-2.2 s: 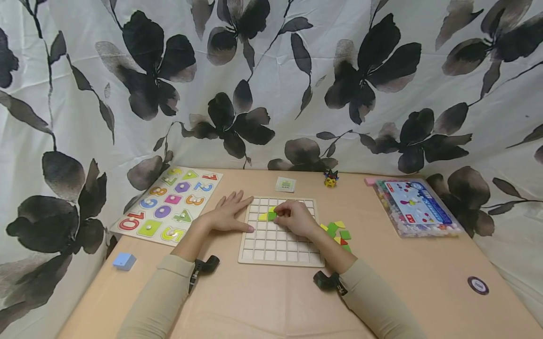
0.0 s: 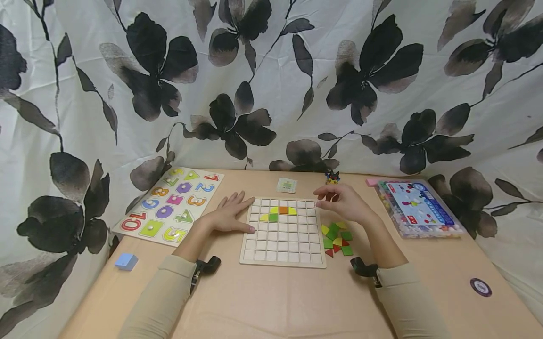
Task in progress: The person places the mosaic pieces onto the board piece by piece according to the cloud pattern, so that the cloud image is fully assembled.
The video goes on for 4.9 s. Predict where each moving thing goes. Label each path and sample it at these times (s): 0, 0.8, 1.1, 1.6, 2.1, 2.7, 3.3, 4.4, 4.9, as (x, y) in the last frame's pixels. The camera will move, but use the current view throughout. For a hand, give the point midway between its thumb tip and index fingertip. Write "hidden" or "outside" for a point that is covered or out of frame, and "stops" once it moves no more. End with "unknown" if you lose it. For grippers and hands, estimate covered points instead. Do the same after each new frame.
green square tile: (334, 228) (333, 228) (333, 227) (329, 218) (311, 207) (292, 207) (285, 215) stops
right hand: (314, 201) (330, 229) (331, 229) (328, 216) (312, 207) (293, 209) (284, 216) (283, 216) (289, 210)

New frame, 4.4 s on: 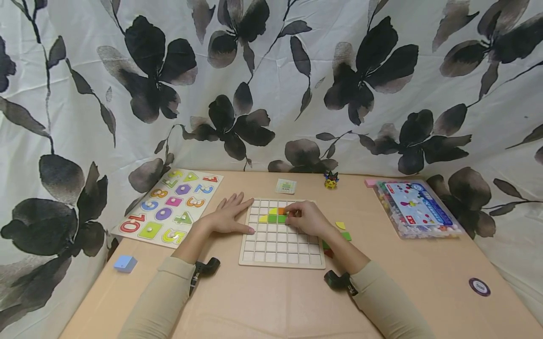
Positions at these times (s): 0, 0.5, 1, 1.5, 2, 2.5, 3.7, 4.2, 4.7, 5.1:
green square tile: (346, 236) (346, 236) (346, 236) (346, 236) (345, 236) (345, 235) (344, 233) (329, 220) (311, 209) (298, 211)
right hand: (282, 217) (288, 211) (305, 206) (329, 215) (342, 234) (343, 239) (345, 233) (330, 222) (310, 211) (297, 213)

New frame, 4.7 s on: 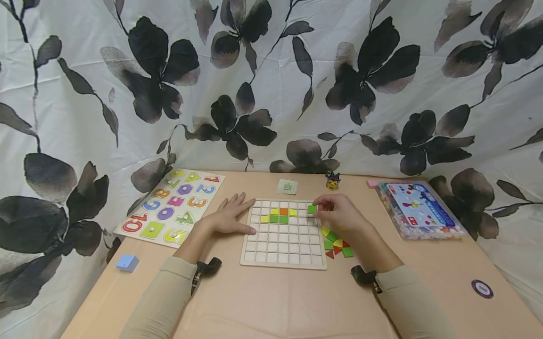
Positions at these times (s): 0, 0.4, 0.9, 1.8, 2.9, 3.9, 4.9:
green square tile: (312, 209) (299, 211) (294, 219) stops
yellow quarter-circle tile: hidden hidden hidden hidden (342, 226) (345, 225) (332, 212)
right hand: (312, 211) (299, 213) (293, 221) (300, 212) (340, 227) (343, 227) (332, 213)

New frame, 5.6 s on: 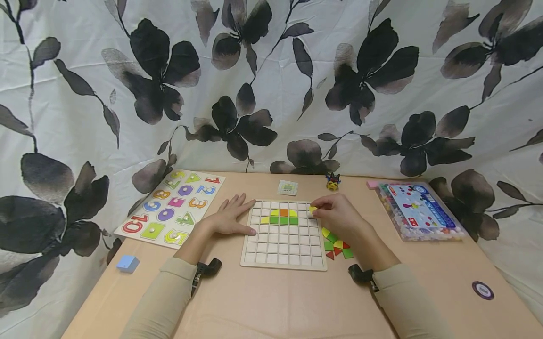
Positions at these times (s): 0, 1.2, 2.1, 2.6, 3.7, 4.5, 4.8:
yellow quarter-circle tile: (313, 209) (302, 222) stops
yellow quarter-circle tile: (326, 232) (326, 232) (326, 232) (326, 232) (325, 231) (324, 226) (318, 221)
right hand: (310, 211) (301, 225) (308, 212) (320, 212) (322, 234) (322, 225) (316, 219)

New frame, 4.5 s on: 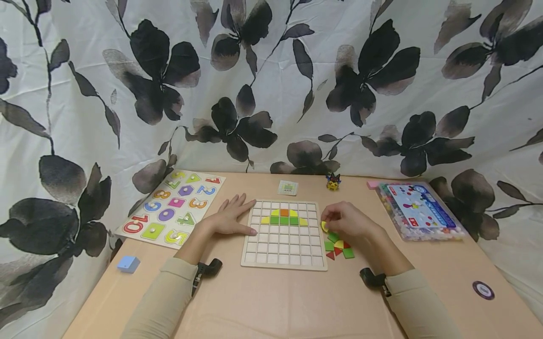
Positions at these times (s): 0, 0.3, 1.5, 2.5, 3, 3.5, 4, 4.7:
yellow quarter-circle tile: (324, 226) (319, 221) (269, 220) (265, 226) stops
right hand: (322, 226) (316, 219) (267, 218) (260, 228) (260, 228) (277, 214) (309, 215) (330, 238)

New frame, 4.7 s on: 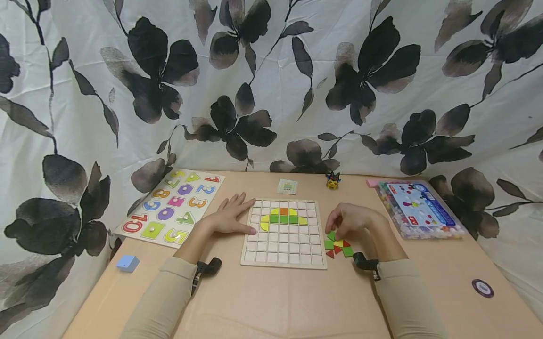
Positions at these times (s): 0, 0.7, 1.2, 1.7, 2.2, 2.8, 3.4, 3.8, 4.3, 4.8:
green square tile: (332, 235) (334, 235) (330, 225) (321, 215) (298, 213) (276, 218) (274, 225) stops
right hand: (330, 237) (332, 237) (328, 223) (320, 217) (298, 215) (277, 221) (272, 229) (274, 224) (283, 217) (308, 212)

